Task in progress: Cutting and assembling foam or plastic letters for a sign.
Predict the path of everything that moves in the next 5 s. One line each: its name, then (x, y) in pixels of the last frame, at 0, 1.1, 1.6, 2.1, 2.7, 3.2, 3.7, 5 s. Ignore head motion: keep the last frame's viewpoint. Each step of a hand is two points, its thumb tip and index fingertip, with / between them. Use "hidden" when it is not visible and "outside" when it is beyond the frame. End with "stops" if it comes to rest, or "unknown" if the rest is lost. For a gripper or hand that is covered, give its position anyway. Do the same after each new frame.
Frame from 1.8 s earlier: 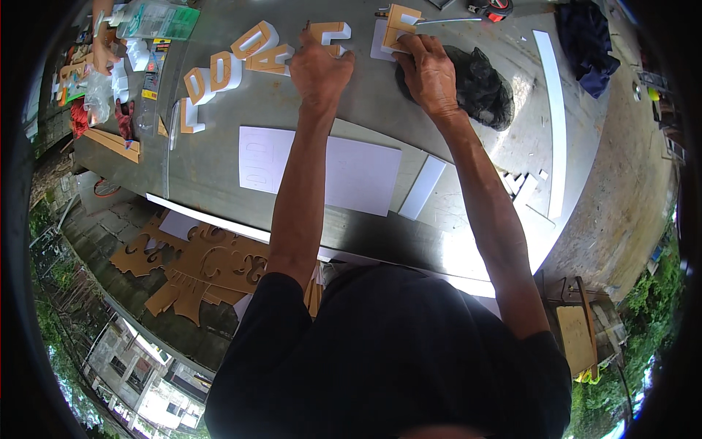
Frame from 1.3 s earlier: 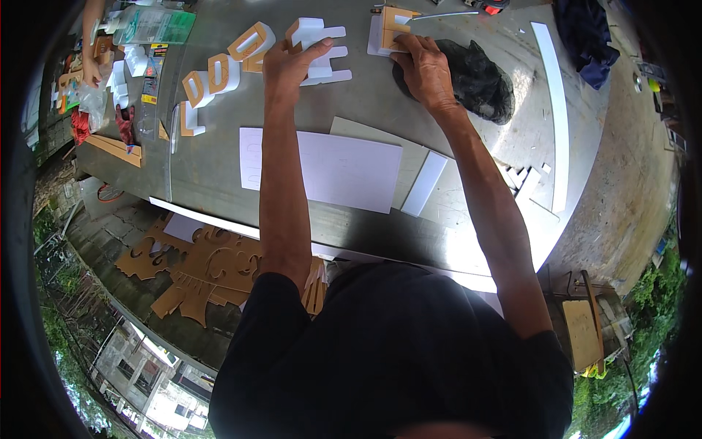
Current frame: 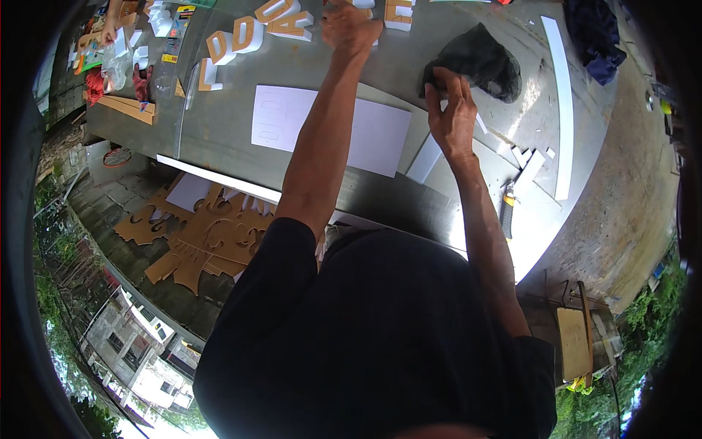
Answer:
large white foam sheet: (349, 132) (333, 119) (344, 128) (382, 131) (372, 141) (390, 143) (393, 137) (398, 143)
short white strip: (424, 160) (424, 160) (424, 160) (424, 160) (424, 160) (424, 160) (512, 152) (452, 162)
left hand: (373, 28)/(320, 2) (266, 134)/(257, 125) (267, 122)/(270, 114) (327, 106)/(339, 103) (353, 106)/(362, 92) (399, 139)/(416, 104) (387, 165)/(413, 109) (410, 171)/(421, 111)
right hand: (431, 88)/(437, 72) (427, 149)/(437, 131) (422, 162)/(429, 161) (426, 208)/(423, 212) (460, 226)/(462, 220) (481, 160)/(491, 156) (478, 130)/(505, 134) (456, 172)/(467, 175)

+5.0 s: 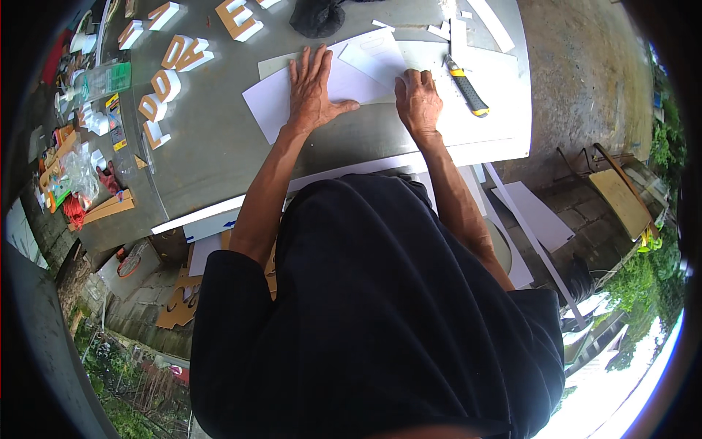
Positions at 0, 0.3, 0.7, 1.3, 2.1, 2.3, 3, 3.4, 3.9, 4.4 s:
large white foam sheet: (329, 88) (330, 87) (333, 81) (335, 85) (332, 93) (320, 104) (321, 111) (324, 110) stops
short white strip: (371, 64) (377, 63) (435, 34) (426, 35) stops
long white strip: (490, 19) (490, 19) (490, 19) outside (478, 30) (357, 58) (313, 103) (321, 91) (329, 81) (329, 77)
left hand: (357, 106)/(330, 51) (356, 110)/(332, 55) (354, 111)/(333, 56) (350, 120)/(341, 61) (361, 120)/(328, 74) (361, 117)/(305, 93) (332, 107)/(296, 99) (340, 98)/(301, 89) stops
right hand: (397, 82)/(408, 78) (389, 94)/(405, 79) (443, 61)/(452, 60) (484, 30)/(496, 14) (486, 104)/(489, 93) (440, 122)/(440, 99) (384, 116)/(375, 88) (386, 119)/(378, 90) (388, 123)/(378, 92) (389, 125)/(377, 94)

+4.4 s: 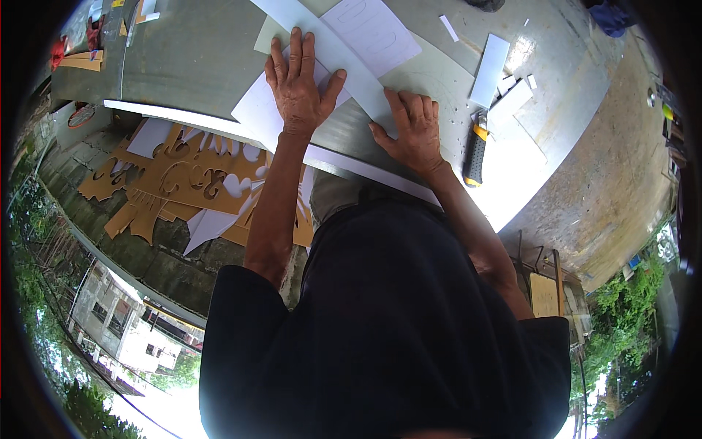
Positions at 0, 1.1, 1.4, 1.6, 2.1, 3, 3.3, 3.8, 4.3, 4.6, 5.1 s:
large white foam sheet: (326, 66) (318, 71) (303, 86) (300, 87) (299, 82) (316, 71) (317, 68) (311, 78) (305, 82) stops
long white strip: (335, 48) (340, 62) (339, 52) (332, 53) (326, 44) (332, 46) (333, 45) (323, 45) (325, 46) (326, 47) (322, 40)
yellow and black utility knife: (475, 148) (445, 128) (349, 28) (339, 32) (338, 35) (376, 78) (387, 94) (401, 111) (384, 65) (342, 28) (338, 32)
left hand: (343, 71)/(310, 34) (356, 82)/(309, 32) (366, 81)/(317, 29) (364, 82)/(316, 31) (355, 77)/(316, 32) (358, 89)/(310, 36) (356, 86)/(308, 36) (361, 90)/(311, 38) unknown
right hand: (379, 126)/(389, 90) (444, 147)/(452, 129) (361, 47)/(374, 40) (351, 47)/(369, 43) (354, 57)/(364, 48) (388, 112)/(398, 92) (401, 129)/(409, 109) (407, 136)/(416, 125) (392, 87)/(404, 77) (359, 48)/(372, 42) (352, 50)/(368, 49)

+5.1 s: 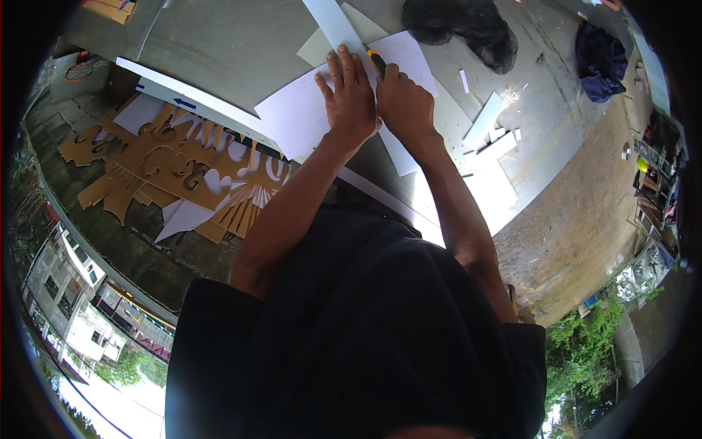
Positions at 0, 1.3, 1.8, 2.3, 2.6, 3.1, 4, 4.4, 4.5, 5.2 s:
large white foam sheet: (324, 97) (344, 90) (353, 97) (371, 103) (372, 122) (290, 105) (287, 66) (291, 72) (278, 65) (272, 71)
small white foam piece with traced outlines: hidden hidden hidden hidden (433, 67) (468, 100) (416, 108) stops
long white strip: (360, 64) (361, 93) (346, 76) (353, 69) (367, 65) (313, 46) (267, 24) (293, 37) (308, 49) (304, 45)
yellow and black utility knife: (378, 63) (432, 147) (432, 69) (477, 88) (499, 80) (525, 111) (468, 82) (509, 132) (498, 142) (476, 128)
left hand: (373, 112)/(353, 58) (357, 112)/(346, 57) (354, 102)/(320, 52) (347, 88)/(346, 71) (356, 81)/(362, 62) (293, 72)/(297, 53) (257, 37)/(250, 29) (281, 51)/(279, 44) (295, 58)/(294, 50) (294, 61)/(295, 56)
right hand: (379, 79)/(392, 81) (433, 159)/(437, 152) (421, 86)/(443, 80) (456, 100)/(466, 89) (477, 90)/(485, 78) (504, 122)/(511, 107) (456, 95)/(467, 84) (491, 131)/(495, 138) (481, 143)/(483, 148) (463, 131)/(485, 135)

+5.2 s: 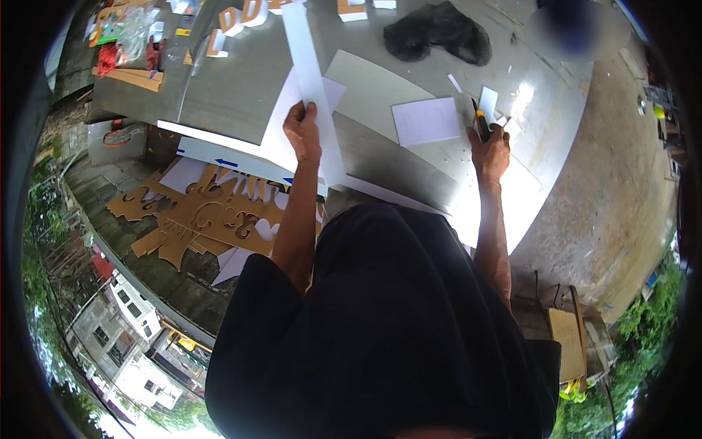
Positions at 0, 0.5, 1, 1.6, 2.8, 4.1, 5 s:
short white strip: (487, 106) (483, 112) (503, 191) (440, 145) (418, 120) stops
long white strip: (311, 88) (423, 80) (533, 105) stops
yellow and black utility knife: (482, 124) (484, 124) (501, 196) (444, 158) (446, 134) (452, 121) (451, 123)
left hand: (311, 105)/(311, 101) (393, 105)/(392, 102) (502, 71)/(498, 70) (404, 151)/(404, 103) (415, 146)/(401, 94) (421, 145)/(410, 105) (422, 146)/(412, 105)
right hand: (470, 130)/(491, 128) (469, 139)/(490, 139) (482, 197)/(488, 202) (429, 172)/(448, 159) (433, 142)/(444, 139) (440, 135)/(452, 134) (439, 135)/(452, 133)

